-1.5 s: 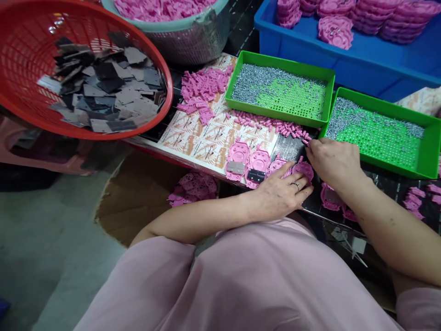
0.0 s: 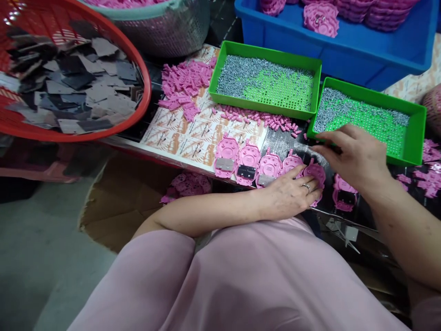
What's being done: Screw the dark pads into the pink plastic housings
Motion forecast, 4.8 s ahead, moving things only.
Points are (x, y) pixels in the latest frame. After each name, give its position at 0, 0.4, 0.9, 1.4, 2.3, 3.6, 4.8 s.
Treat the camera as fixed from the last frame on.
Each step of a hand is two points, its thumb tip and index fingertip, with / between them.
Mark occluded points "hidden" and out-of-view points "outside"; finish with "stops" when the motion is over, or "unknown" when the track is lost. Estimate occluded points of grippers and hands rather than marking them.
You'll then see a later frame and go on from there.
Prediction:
small pink plastic clip: hidden hidden hidden hidden (395, 188) (339, 177) (342, 174)
small pink plastic clip: hidden hidden hidden hidden hidden (410, 192) (380, 190)
small pink plastic peg: (308, 141) (325, 144) (350, 150) (339, 167) stops
left hand: (312, 198)/(319, 191) (311, 200)/(319, 191) (327, 212)/(339, 194) (341, 208)/(347, 195) (337, 209)/(345, 196) stops
right hand: (311, 147)/(314, 137) (306, 134)/(310, 139) (347, 152)/(347, 145) (340, 165)/(339, 164) (397, 197)/(403, 193) (343, 178)/(339, 174) (374, 192)/(382, 193)

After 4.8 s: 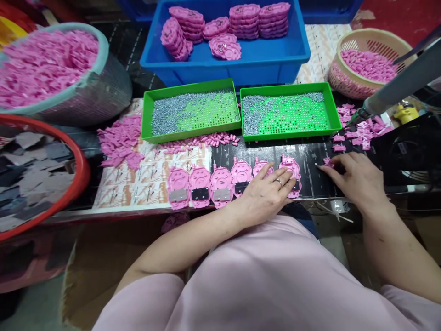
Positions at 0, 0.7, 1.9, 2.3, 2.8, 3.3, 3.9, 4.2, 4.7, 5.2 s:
small pink plastic clip: (328, 163) (327, 169) (259, 168) (265, 166) stops
small pink plastic clip: (339, 148) (339, 148) (339, 148) (342, 148) (319, 157) (327, 158) (309, 154) (241, 166) stops
left hand: (293, 197)/(296, 180) (293, 180)/(291, 160) (266, 200)/(266, 183) (267, 198)/(269, 184) (261, 195)/(266, 183) (241, 196)/(246, 186) (245, 201)/(251, 189) (244, 199)/(251, 188) (244, 199)/(254, 189) (152, 172)/(142, 158)
right hand: (324, 166)/(334, 164) (330, 172)/(324, 166) (262, 171)/(260, 168) (340, 151)/(339, 144) (323, 156)/(319, 149) (318, 162)/(326, 156) (312, 158)/(310, 146) (245, 168)/(242, 165) (245, 174)/(246, 169) (215, 162)/(217, 155)

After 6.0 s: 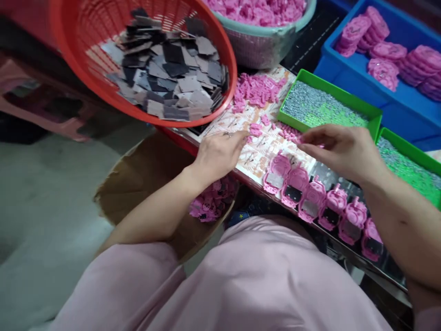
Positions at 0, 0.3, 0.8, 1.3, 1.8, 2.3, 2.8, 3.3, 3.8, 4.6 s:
small pink plastic clip: (248, 139) (262, 143) (289, 152) (323, 162) (330, 183) (317, 185) stops
small pink plastic clip: hidden hidden hidden hidden hidden hidden hidden hidden (310, 176) (322, 192)
left hand: (247, 143)/(249, 135) (276, 153)/(286, 146) (274, 150)/(277, 146) (313, 169)/(314, 172) (318, 178)/(324, 168) (316, 212)/(314, 210) (310, 208)/(313, 209) (311, 209)/(314, 210) (322, 182)/(323, 167) (333, 192)/(307, 199)
right hand: (301, 147)/(302, 142) (327, 162)/(323, 154) (291, 161)/(288, 152) (328, 167)/(330, 158) (336, 190)/(331, 183) (324, 193)/(321, 187) (322, 190)/(321, 188) (322, 189)/(321, 189) (333, 192)/(335, 189) (336, 206)/(328, 197)

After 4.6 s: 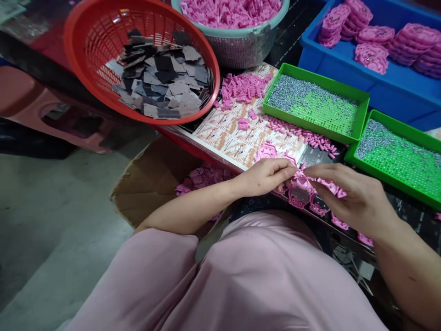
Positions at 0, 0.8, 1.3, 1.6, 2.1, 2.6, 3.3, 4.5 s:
small pink plastic clip: (300, 174) (277, 196) (287, 162) (288, 161) (288, 157) stops
left hand: (307, 171)/(288, 183) (290, 179)/(274, 197) (280, 194)/(286, 180) (280, 191)/(286, 180) (280, 197)/(282, 175) (278, 191)/(281, 174) stops
right hand: (315, 187)/(305, 177) (290, 205)/(280, 201) (291, 162)/(290, 160) (291, 167)/(290, 161) (274, 138)/(271, 140) (269, 137)/(267, 136) (264, 142)/(273, 137) (276, 150)/(274, 150)

